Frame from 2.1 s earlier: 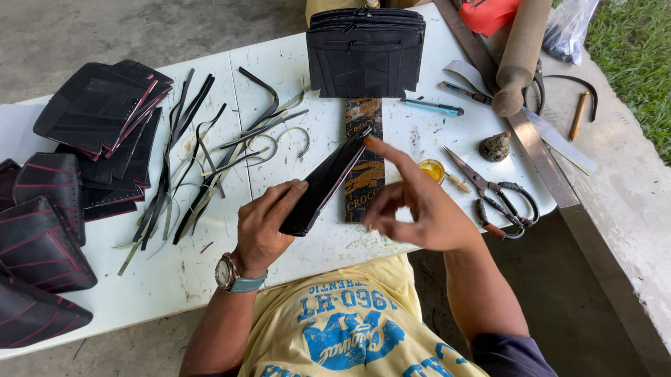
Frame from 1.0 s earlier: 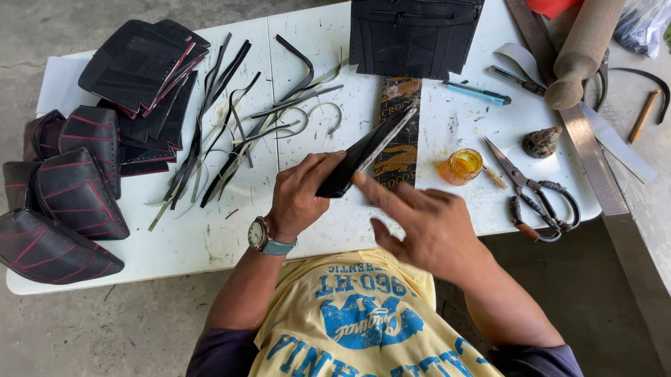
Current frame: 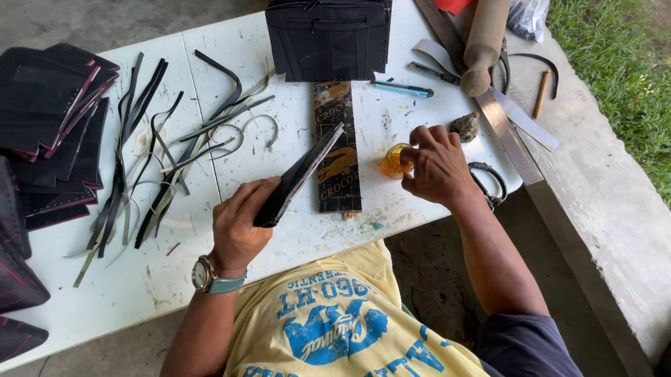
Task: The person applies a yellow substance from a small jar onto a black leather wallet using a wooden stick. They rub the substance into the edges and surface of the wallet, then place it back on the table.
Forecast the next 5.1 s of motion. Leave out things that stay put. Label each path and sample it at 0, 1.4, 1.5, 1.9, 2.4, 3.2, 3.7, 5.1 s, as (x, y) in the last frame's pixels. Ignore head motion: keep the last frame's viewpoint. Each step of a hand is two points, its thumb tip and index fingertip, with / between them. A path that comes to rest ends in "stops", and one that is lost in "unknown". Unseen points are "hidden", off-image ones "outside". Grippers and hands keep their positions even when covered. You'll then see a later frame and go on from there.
black leather wallet panels: (299, 176) (302, 170) (299, 161) (301, 167) (302, 185) (208, 158) (294, 203) (296, 202)
left hand: (276, 195)/(274, 177) (273, 193)/(276, 171) (274, 194)/(275, 170) (273, 192)/(274, 169) (282, 204)/(271, 184) (197, 188)/(184, 163) (286, 189)/(301, 164) (287, 186)/(302, 165)
right hand: (407, 181)/(405, 164) (326, 212)/(297, 193) (326, 214)/(295, 198) (323, 224)/(295, 214) (373, 170)/(356, 131) (421, 180)/(414, 150) (410, 211)/(383, 147) (358, 202)/(330, 168)

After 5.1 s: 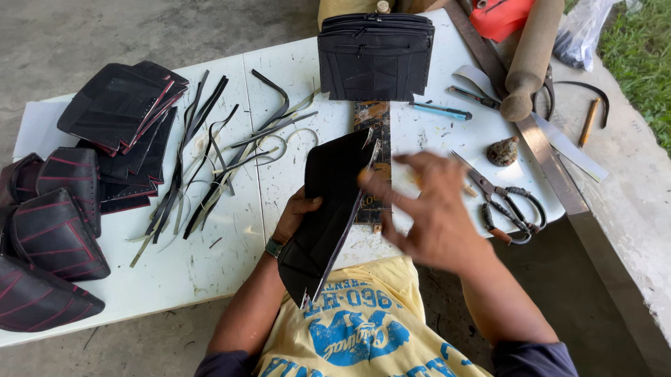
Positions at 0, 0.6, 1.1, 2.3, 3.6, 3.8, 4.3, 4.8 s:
black leather wallet panels: (328, 215) (323, 220) (325, 206) (327, 168) (342, 159) (340, 156) (342, 158) (343, 163)
left hand: (321, 199)/(336, 181) (317, 204)/(331, 181) (318, 198)/(334, 182) (321, 203)/(310, 175) (325, 183)/(334, 160) (323, 182)/(331, 160) (324, 184)/(332, 162) (325, 189)/(335, 167)
right hand: (387, 216)/(361, 182) (395, 187)/(392, 127) (376, 235)/(348, 213) (382, 216)/(406, 138) (389, 254)/(369, 184) (380, 265)/(349, 210) (378, 233)/(355, 195) (393, 214)/(364, 187)

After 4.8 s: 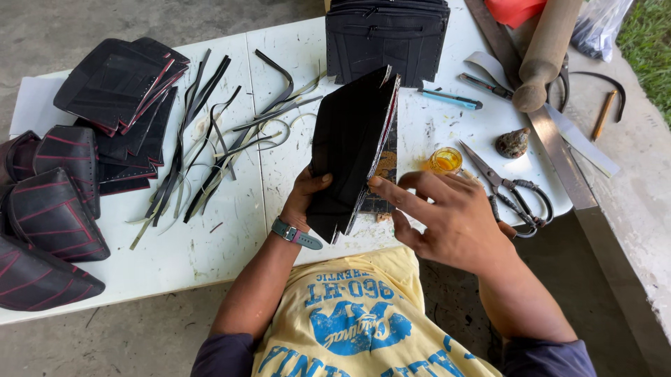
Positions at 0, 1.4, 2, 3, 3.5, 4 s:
black leather wallet panels: (350, 152) (350, 171) (305, 132) (333, 132) stops
left hand: (331, 178)/(341, 156) (329, 192)/(343, 166) (293, 170)/(302, 152) (320, 166)/(318, 165) (326, 159)/(324, 160) (329, 157)/(327, 159)
right hand: (403, 208)/(376, 178) (401, 198)/(371, 175) (443, 193)/(444, 163) (408, 190)/(416, 108) (380, 213)/(361, 163) (368, 204)/(352, 173)

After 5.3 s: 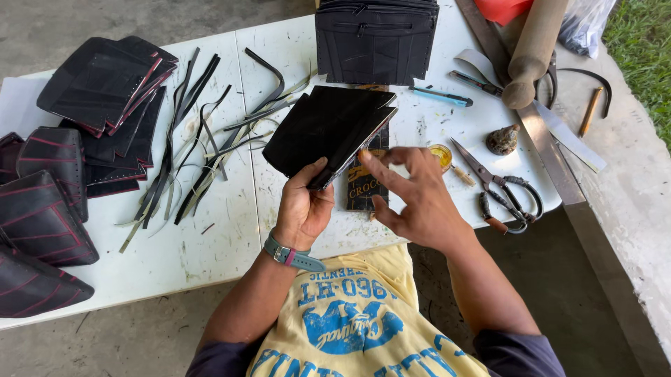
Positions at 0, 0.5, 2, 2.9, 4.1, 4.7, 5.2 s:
black leather wallet panels: (328, 133) (326, 137) (280, 112) (325, 135) (260, 124) (279, 134) (274, 135)
left hand: (319, 162)/(319, 165) (320, 159)/(318, 161) (308, 158)/(299, 142) (311, 164)/(311, 158) (256, 159)/(257, 144) (283, 171)/(278, 150) (268, 160)/(256, 137)
right hand: (381, 196)/(371, 148) (371, 202)/(342, 176) (374, 204)/(380, 129) (411, 162)/(400, 128) (454, 190)/(452, 170) (484, 167)/(499, 143) (485, 164)/(502, 142)

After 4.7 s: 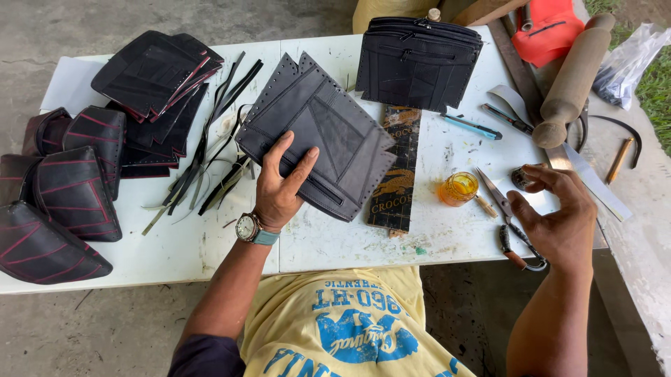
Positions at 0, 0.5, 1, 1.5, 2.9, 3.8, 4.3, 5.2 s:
black leather wallet panels: (317, 136) (312, 136) (315, 104) (363, 186) (359, 223) (343, 217) (340, 207) (354, 216)
left hand: (313, 171)/(314, 151) (303, 160)/(295, 135) (314, 154)/(313, 133) (342, 171)/(364, 129) (346, 196)/(369, 163) (326, 192)/(342, 163) (320, 188)/(332, 160) (335, 195)/(348, 168)
right hand: (511, 195)/(529, 173) (513, 191)/(533, 172) (549, 190)/(540, 162) (536, 175)/(470, 158) (459, 207)/(436, 175) (440, 228)/(436, 196) (442, 213)/(453, 194) (441, 199)/(421, 175)

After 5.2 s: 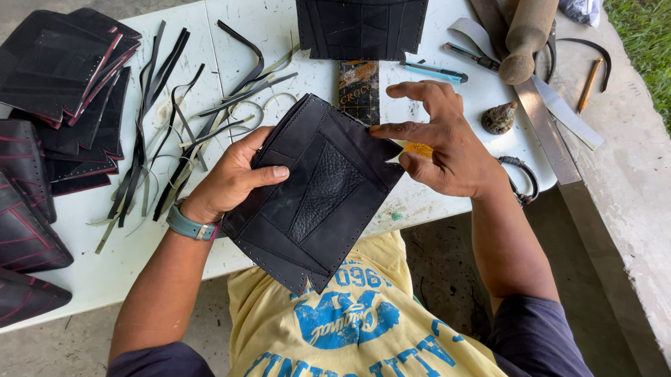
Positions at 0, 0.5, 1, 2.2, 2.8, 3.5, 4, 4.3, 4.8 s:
black leather wallet panels: (313, 192) (310, 181) (305, 171) (318, 179) (315, 177) (309, 181) (322, 187) stops
left hand: (288, 172)/(298, 138) (280, 168)/(285, 128) (274, 164)/(273, 129) (282, 174)/(279, 144) (283, 173)/(279, 143) (275, 177)/(271, 146) (289, 182)/(286, 153) stops
right hand: (401, 161)/(378, 136) (437, 160)/(433, 139) (425, 165)/(431, 146) (405, 170)/(385, 113) (396, 158)/(384, 124) (438, 159)/(437, 139) (405, 181)/(387, 121) (405, 185)/(382, 128) (405, 183)/(379, 139)

